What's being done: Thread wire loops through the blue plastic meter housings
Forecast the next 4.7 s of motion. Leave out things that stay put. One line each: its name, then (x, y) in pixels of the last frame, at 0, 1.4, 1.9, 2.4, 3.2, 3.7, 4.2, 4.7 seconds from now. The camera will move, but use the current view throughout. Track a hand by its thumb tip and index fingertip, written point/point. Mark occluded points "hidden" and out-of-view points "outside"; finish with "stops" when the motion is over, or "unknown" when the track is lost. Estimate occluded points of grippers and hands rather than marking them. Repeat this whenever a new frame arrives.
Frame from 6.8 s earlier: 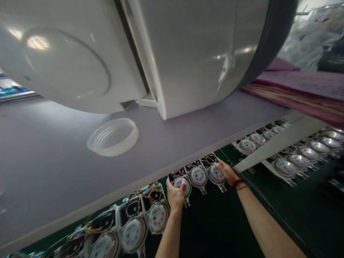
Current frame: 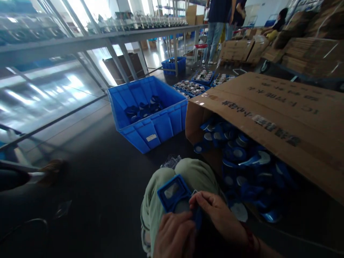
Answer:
blue plastic meter housing: (180, 204) (179, 208) (179, 208) (180, 213) (191, 242) (193, 247) (195, 251) outside
thin white wire loop: (193, 195) (168, 187) (167, 187) (170, 191) (187, 211) (187, 214) (188, 218) (187, 231)
left hand: (188, 224)/(194, 222) (158, 198)/(158, 211) (158, 198)/(158, 215) (161, 198)/(159, 199) (181, 213)/(179, 215) (189, 211)/(188, 213) (183, 217)/(187, 217) (173, 240)/(174, 225)
right hand: (195, 194)/(189, 206) (179, 178)/(181, 182) (176, 178)/(181, 180) (181, 184)/(179, 184) (196, 205)/(193, 210) (195, 210)/(192, 211) (196, 213)/(194, 214) (202, 231)/(198, 222)

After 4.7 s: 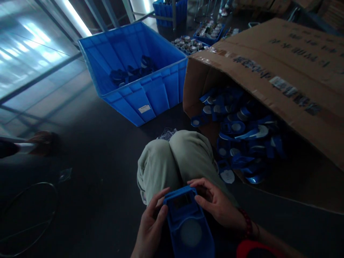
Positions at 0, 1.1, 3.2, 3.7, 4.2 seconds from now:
thin white wire loop: (180, 195) (185, 190) hidden hidden hidden
left hand: (166, 203)/(168, 189) (181, 216)/(174, 197) unknown
right hand: (196, 196)/(191, 188) (198, 213)/(195, 187) unknown

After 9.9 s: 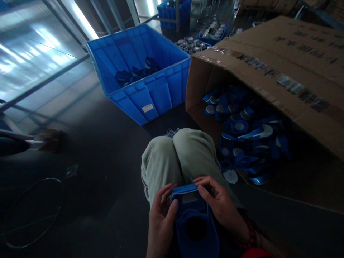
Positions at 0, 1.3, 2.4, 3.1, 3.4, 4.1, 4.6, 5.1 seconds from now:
blue plastic meter housing: (194, 221) (196, 220) (204, 222) (204, 220) (205, 220) (202, 220) (198, 222) (198, 224)
thin white wire loop: (185, 192) (189, 195) (202, 192) hidden hidden (197, 191) (192, 193) (188, 195)
left hand: (176, 198)/(172, 188) (176, 195)/(175, 192) (196, 193)/(200, 191) (196, 192)/(198, 191) (197, 189)/(200, 189) (188, 196)/(193, 191) (179, 196)/(182, 192) (178, 202)/(176, 205)

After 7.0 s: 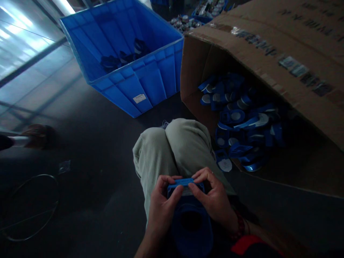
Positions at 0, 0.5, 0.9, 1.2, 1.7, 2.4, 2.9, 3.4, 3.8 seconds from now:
left hand: (179, 183)/(175, 184) (169, 187)/(173, 182) (170, 203)/(166, 180) (171, 210)/(167, 184) (171, 196)/(169, 182) (173, 198)/(170, 181) (184, 211)/(188, 207) (176, 209)/(169, 192) (185, 205)/(176, 190)
right hand: (191, 184)/(195, 184) (190, 182)/(195, 183) (202, 186)/(193, 178) (203, 195)/(195, 177) (197, 185)/(192, 175) (196, 182)/(194, 179) (200, 193)/(193, 179) (193, 208)/(193, 176) (192, 211)/(190, 180)

